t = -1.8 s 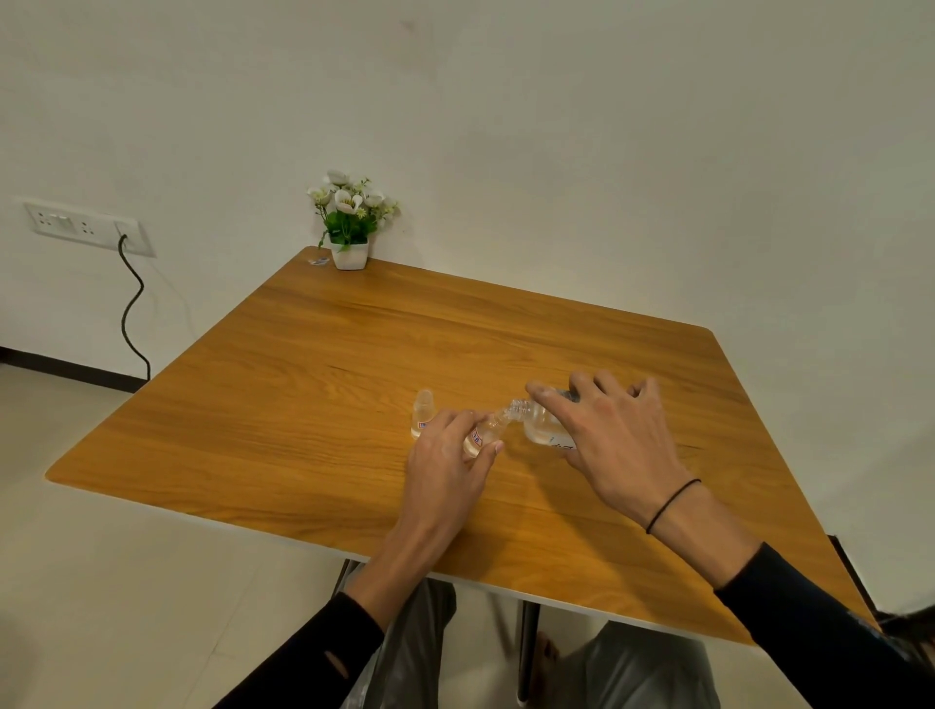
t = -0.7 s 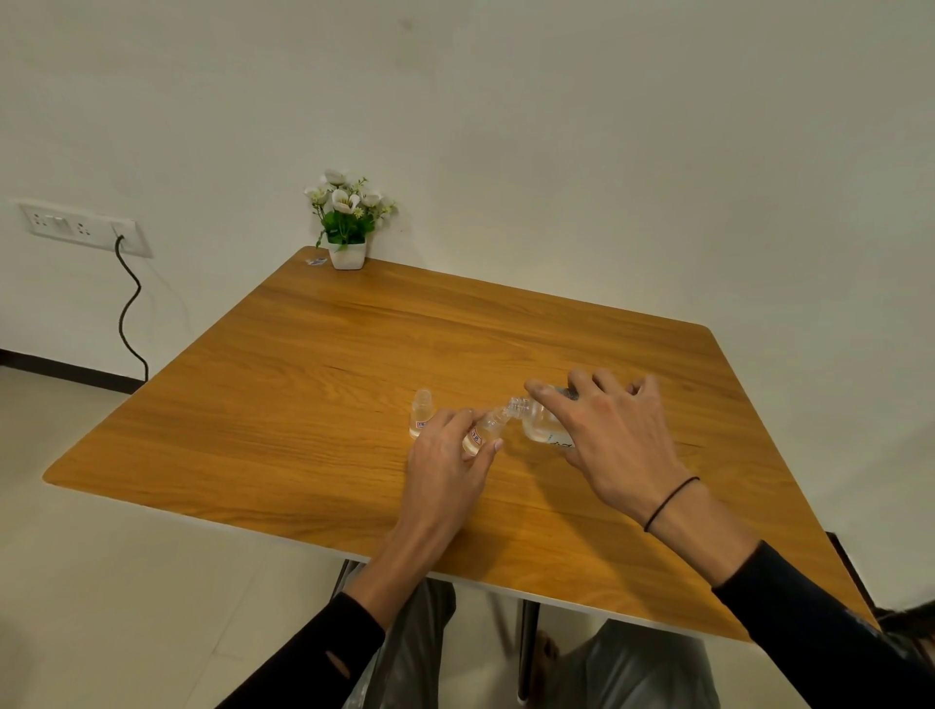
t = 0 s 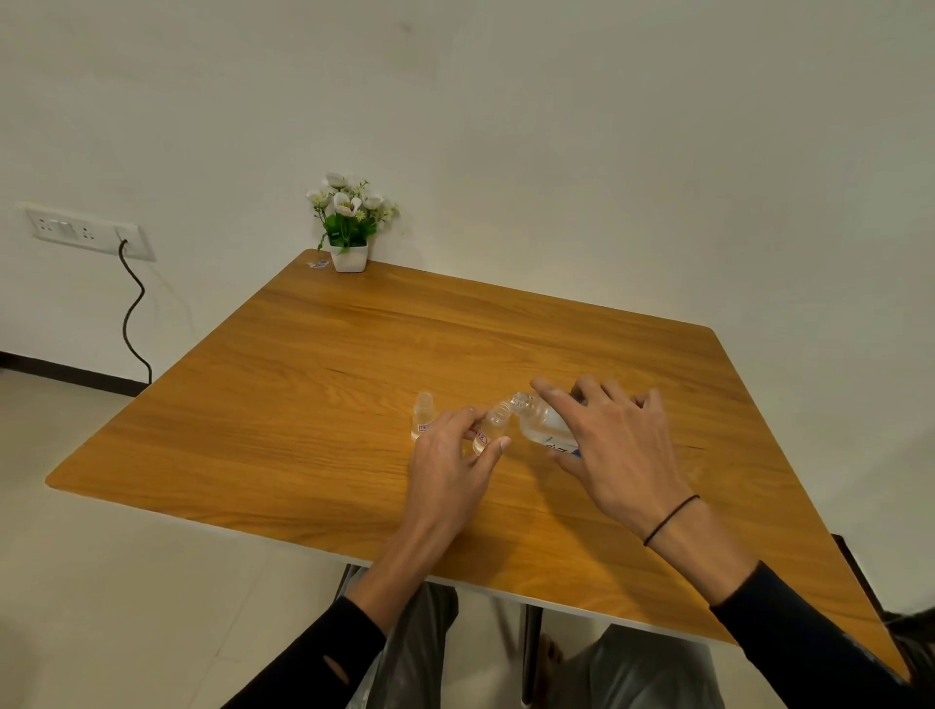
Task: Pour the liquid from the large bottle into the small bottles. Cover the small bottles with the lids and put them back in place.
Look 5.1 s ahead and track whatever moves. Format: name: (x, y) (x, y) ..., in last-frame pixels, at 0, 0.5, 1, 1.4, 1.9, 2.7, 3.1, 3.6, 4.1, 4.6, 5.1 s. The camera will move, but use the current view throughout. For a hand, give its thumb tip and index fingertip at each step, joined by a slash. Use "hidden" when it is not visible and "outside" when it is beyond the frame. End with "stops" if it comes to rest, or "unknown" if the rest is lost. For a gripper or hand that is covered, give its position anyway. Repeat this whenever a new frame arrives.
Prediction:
large clear bottle with blue label: (554, 424) (565, 403) (513, 336) stops
small clear bottle: (491, 427) (492, 422) (489, 437) (493, 437) (502, 439) (503, 440) (502, 442) (499, 446) (569, 431) stops
small light blue cap: hidden hidden hidden (663, 464) (606, 446) (510, 416) (508, 418) (505, 426) (577, 410) stops
small light blue cap: hidden hidden hidden hidden (686, 504) (686, 504) (686, 504) (686, 504) (686, 504) (646, 474) (443, 398)
left hand: (504, 438)/(492, 407) (504, 435)/(492, 406) (498, 449)/(491, 423) (501, 452)/(497, 425) (505, 453)/(496, 422) (508, 455)/(504, 436) (509, 454)/(503, 441) (509, 455)/(503, 446) (576, 446)/(568, 429) (522, 458)/(505, 434) (431, 431)/(395, 393)
right hand: (547, 451)/(542, 376) (528, 418)/(566, 348) (488, 337)/(532, 302) (494, 360)/(545, 317) (646, 460)/(639, 445) (502, 421)/(526, 420) (496, 427)/(526, 411) (513, 432)/(506, 423) (643, 440)/(654, 424) (626, 477)/(626, 471) (446, 405)/(429, 382)

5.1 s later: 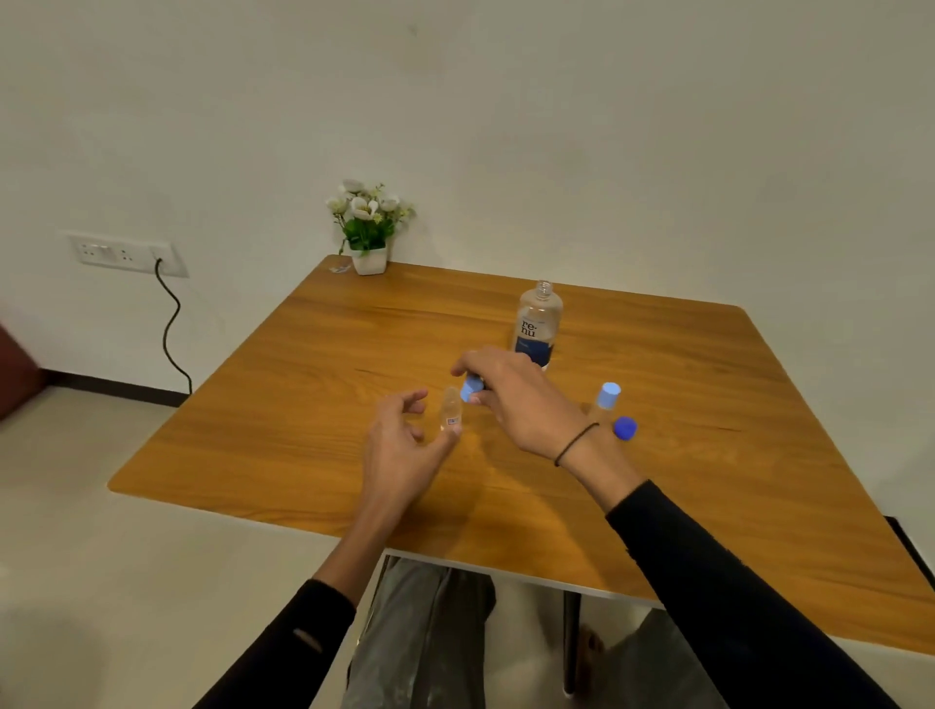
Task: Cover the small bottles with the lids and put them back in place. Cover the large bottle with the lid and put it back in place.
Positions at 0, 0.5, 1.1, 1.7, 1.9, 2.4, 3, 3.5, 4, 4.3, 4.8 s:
small clear bottle: (600, 414) (600, 414) (600, 414) (600, 414) (600, 414) (610, 406) (695, 305) (692, 291) stops
small clear bottle: (451, 411) (449, 416) (453, 414) (470, 417) (505, 417) (572, 398) (659, 298) (666, 288) stops
small light blue cap: (608, 393) (608, 393) (608, 393) (608, 393) (608, 393) (615, 383) (701, 289) (699, 273) stops
small light blue cap: (470, 389) (449, 385) (451, 388) (473, 394) (511, 394) (582, 375) (667, 280) (675, 268) stops
dark blue cap: (624, 428) (624, 428) (624, 428) (624, 428) (624, 428) (624, 428) (624, 428) (624, 428) (624, 428) (624, 428) (590, 291)
left hand: (460, 424)/(423, 389) (459, 422)/(452, 410) (464, 416)/(455, 401) (477, 421)/(470, 404) (512, 422)/(502, 398) (577, 404)/(568, 380) (665, 294)/(655, 284) (669, 305)/(648, 289) (641, 367)/(631, 354) (553, 403)/(550, 389) (550, 322)/(511, 279)
right hand: (473, 397)/(456, 376) (439, 397)/(472, 382) (459, 387)/(454, 366) (480, 401)/(509, 375) (593, 379)/(621, 352) (596, 402)/(615, 403) (684, 308)/(692, 313) (679, 307)/(692, 307) (658, 370)/(660, 357) (600, 429)/(601, 403) (573, 286)/(585, 283)

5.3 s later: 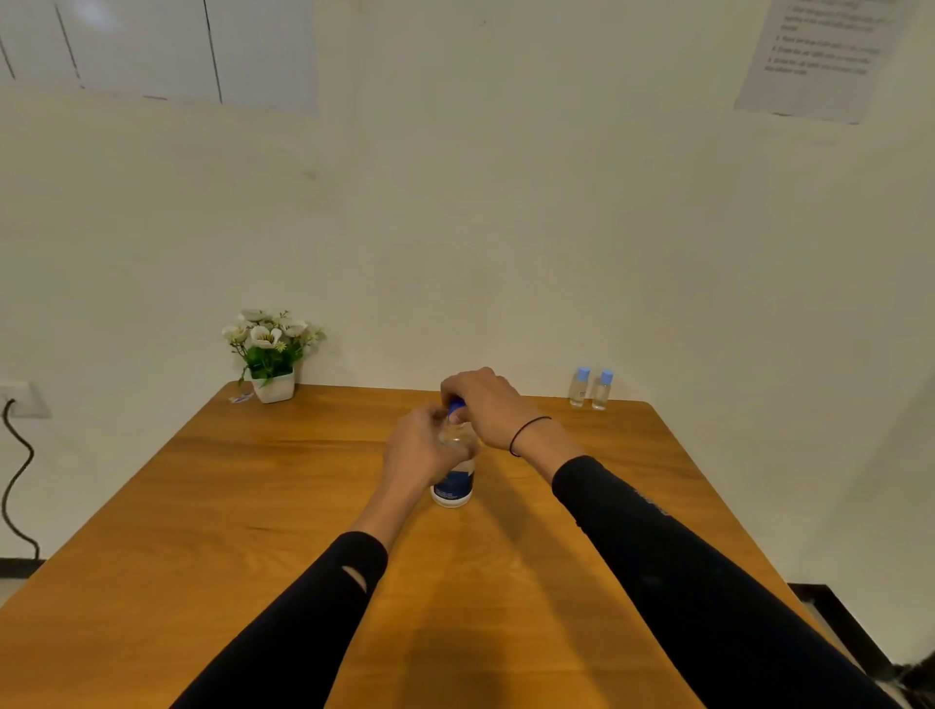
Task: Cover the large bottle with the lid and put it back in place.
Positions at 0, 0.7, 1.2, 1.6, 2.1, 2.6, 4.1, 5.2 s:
right hand: (460, 415)/(451, 412) (455, 419)/(455, 410) (450, 409)/(466, 398) (454, 412)/(463, 392) (461, 405)/(459, 396) (442, 411)/(457, 394) (465, 410)/(457, 404) (450, 408)/(465, 394)

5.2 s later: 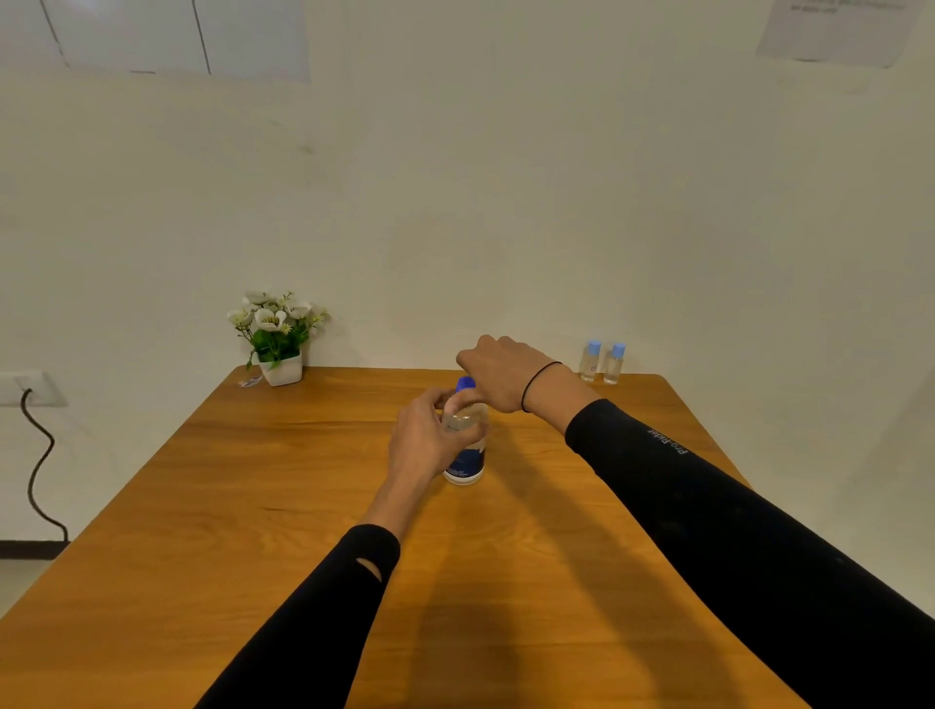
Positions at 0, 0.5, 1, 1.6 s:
large clear bottle with blue label: (465, 439) (465, 438) (461, 436) (341, 365)
dark blue cap: (466, 384) (465, 384) (463, 387) (336, 326)
left hand: (488, 424)/(456, 394) (490, 425)/(456, 395) (475, 456)/(450, 421) (348, 401)/(338, 383)
right hand: (459, 386)/(473, 372) (462, 387)/(476, 377) (452, 450)/(468, 410) (322, 377)/(351, 356)

